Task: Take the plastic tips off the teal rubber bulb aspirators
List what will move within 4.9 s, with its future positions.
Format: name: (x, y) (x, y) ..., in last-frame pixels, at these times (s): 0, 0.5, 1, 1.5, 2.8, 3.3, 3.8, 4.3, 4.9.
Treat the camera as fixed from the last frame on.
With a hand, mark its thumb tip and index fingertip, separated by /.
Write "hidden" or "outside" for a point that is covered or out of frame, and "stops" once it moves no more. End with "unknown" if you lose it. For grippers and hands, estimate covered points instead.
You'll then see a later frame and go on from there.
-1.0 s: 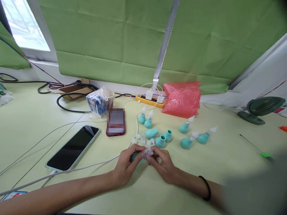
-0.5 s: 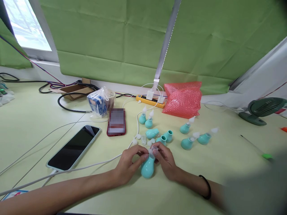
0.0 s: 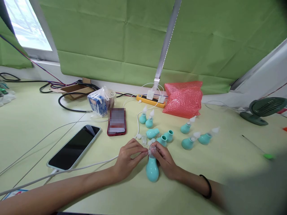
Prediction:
teal rubber bulb: (152, 170) (153, 171) (154, 168) (155, 171) (146, 169) (148, 171) (146, 158) (146, 154) (144, 149)
clear plastic collar: (152, 150) (152, 151) (153, 148) (154, 154) (155, 162) (156, 160) (172, 132) (171, 125) (151, 140)
left hand: (148, 153)/(151, 153) (146, 152)/(148, 155) (144, 152)/(145, 156) (142, 154)/(143, 156) (155, 174)/(148, 169) (155, 180)/(154, 168) (150, 160)/(152, 152) (148, 157)/(152, 152) (146, 153)/(149, 150)
right hand: (152, 149)/(152, 155) (151, 148)/(150, 154) (154, 144)/(154, 150) (151, 152)/(154, 155) (148, 162)/(159, 171) (153, 150)/(161, 162) (169, 134)/(169, 134) (171, 128)/(168, 123) (155, 140)/(152, 136)

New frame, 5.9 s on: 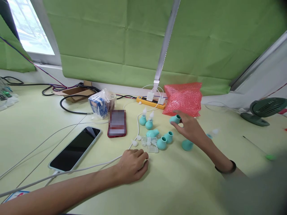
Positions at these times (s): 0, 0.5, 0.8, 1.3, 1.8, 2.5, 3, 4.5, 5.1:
teal rubber bulb: (175, 120) (176, 134) stops
teal rubber bulb: (187, 145) (187, 145) (187, 145) (155, 169) (142, 160) (144, 158) (141, 160) (141, 154) (138, 163)
clear plastic collar: hidden hidden hidden (168, 163) (152, 155) (150, 156) (153, 155) (152, 146) (150, 154)
white plastic tip: hidden hidden hidden (177, 158) (158, 151) (159, 135) hidden hidden hidden
left hand: (147, 162)/(147, 161) (144, 161)/(148, 153) (144, 162)/(150, 157) (153, 193)/(156, 159) (147, 164)/(150, 154) (147, 162)/(148, 153) (148, 161)/(149, 154) (145, 157)/(147, 148) (147, 156)/(150, 151)
right hand: (173, 122)/(173, 113) (178, 129)/(177, 123) (192, 136)/(190, 132) (177, 167)/(177, 163) (156, 148)/(163, 154) (160, 133)/(160, 134) (149, 160)/(151, 157) (155, 142)/(151, 144) (151, 149)/(148, 156)

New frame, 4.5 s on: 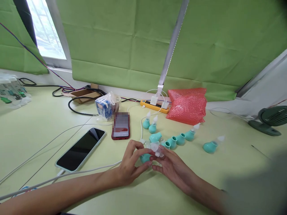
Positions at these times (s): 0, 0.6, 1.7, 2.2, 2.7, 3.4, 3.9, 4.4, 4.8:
teal rubber bulb: (145, 158) (142, 167) hidden (140, 161) (140, 161) (140, 161) (140, 161) (147, 168) (147, 161)
teal rubber bulb: (152, 128) (152, 128) (152, 128) (152, 128) (152, 128) (152, 128) (152, 128) (152, 128) (161, 116)
clear plastic collar: (157, 150) (154, 158) (155, 158) (154, 159) (164, 156) (152, 152) (180, 169) stops
clear plastic collar: (154, 122) (154, 122) (154, 122) (154, 122) (154, 122) (154, 122) (154, 122) (161, 116) (167, 110)
white plastic tip: (156, 119) (156, 119) (156, 119) (156, 119) (156, 119) (156, 119) (156, 119) (164, 113) (171, 107)
left hand: (149, 161)/(152, 151) (151, 160)/(154, 155) (149, 158)/(153, 157) (149, 159)/(150, 161) (146, 158)/(148, 162) (146, 151)/(147, 153) (147, 153)/(149, 155) (149, 177)/(155, 161) (152, 167)/(156, 159)
right hand: (159, 146)/(155, 148) (155, 153)/(151, 160) (155, 155)/(158, 163) (153, 156)/(158, 163) (165, 158)/(161, 160) (158, 157)/(152, 145) (155, 157)/(151, 148) (156, 129)/(153, 119) (160, 117)/(161, 108)

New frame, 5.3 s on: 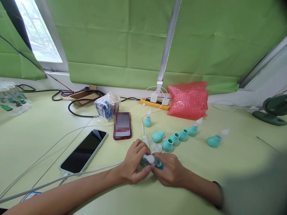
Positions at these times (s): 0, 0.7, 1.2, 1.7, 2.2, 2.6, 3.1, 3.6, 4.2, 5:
teal rubber bulb: (158, 164) (159, 162) (159, 158) (160, 160) (163, 166) (164, 164) (161, 162) (161, 163) (162, 163) (166, 165)
clear plastic collar: (154, 161) (155, 160) (156, 155) (156, 155) (155, 154) (155, 153) (154, 148) (155, 150) (156, 151) (163, 152)
white plastic tip: (150, 159) (151, 158) (152, 152) hidden hidden hidden hidden hidden hidden hidden
left hand: (151, 165)/(150, 159) (157, 164)/(150, 160) (151, 157)/(156, 145) (146, 153)/(157, 145) (157, 163)/(156, 150) (154, 158)/(156, 157) (152, 151)/(154, 154) (152, 152)/(152, 152) (151, 152)/(153, 155) (150, 155)/(149, 159)
right hand: (155, 170)/(150, 171) (154, 165)/(152, 168) (156, 161)/(150, 161) (156, 166)/(146, 160) (159, 164)/(155, 161) (161, 163)/(158, 159) (158, 161)/(154, 158) (159, 162)/(155, 159) (160, 162)/(155, 159) (163, 160)/(161, 160)

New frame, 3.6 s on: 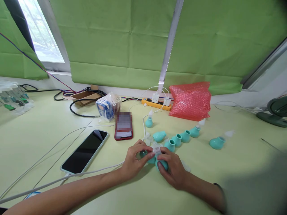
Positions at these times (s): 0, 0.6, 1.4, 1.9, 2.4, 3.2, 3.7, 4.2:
teal rubber bulb: (148, 157) (148, 157) (148, 157) (148, 157) (151, 155) (143, 154) (143, 148) (143, 150)
teal rubber bulb: (163, 164) (164, 165) (169, 167) (163, 171) (165, 164) (166, 174) (163, 174) (164, 164)
clear plastic collar: (157, 151) (158, 152) (165, 154) (154, 163) (160, 149) (158, 160) (154, 161) (153, 157)
left hand: (154, 153)/(154, 153) (153, 154)/(155, 156) (152, 156)/(151, 160) (146, 144)/(149, 143) (148, 160)/(153, 152) (146, 154)/(151, 149) (147, 150)/(148, 143) (145, 149)/(149, 144)
right hand: (161, 163)/(157, 160) (162, 163)/(157, 160) (165, 162)/(163, 162) (158, 173)/(152, 172) (161, 158)/(158, 157) (164, 173)/(159, 171) (161, 176)/(153, 171) (157, 164)/(156, 155)

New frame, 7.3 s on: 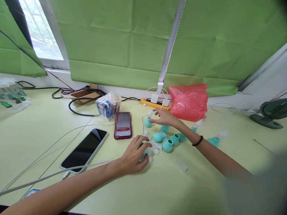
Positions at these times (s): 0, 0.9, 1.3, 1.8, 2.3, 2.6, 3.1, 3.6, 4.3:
teal rubber bulb: (143, 153) (144, 145) (156, 130) stops
teal rubber bulb: (148, 122) (194, 150) (190, 157) (194, 155) (194, 158) (186, 165) (174, 177) (174, 174) (176, 168)
teal rubber bulb: (159, 137) (159, 137) (159, 137) (164, 137) (153, 119) stops
white plastic tip: (150, 113) (208, 138) (200, 141) (203, 139) (199, 139) (182, 146) (161, 172) (153, 145) hidden
left hand: (146, 155)/(153, 149) (144, 140)/(148, 141) (156, 127)/(160, 127) (166, 139)/(162, 134) (154, 118)/(150, 116) (158, 118)/(155, 116) (163, 162)/(150, 171) (156, 146)/(152, 145) (162, 164)/(167, 159)
right hand: (151, 121)/(153, 112) (195, 141)/(192, 139) (189, 145)/(186, 144) (192, 142)/(188, 141) (189, 144)/(185, 139) (177, 152)/(173, 150) (160, 175)/(162, 174) (162, 177)/(160, 168) (166, 167)/(167, 159)

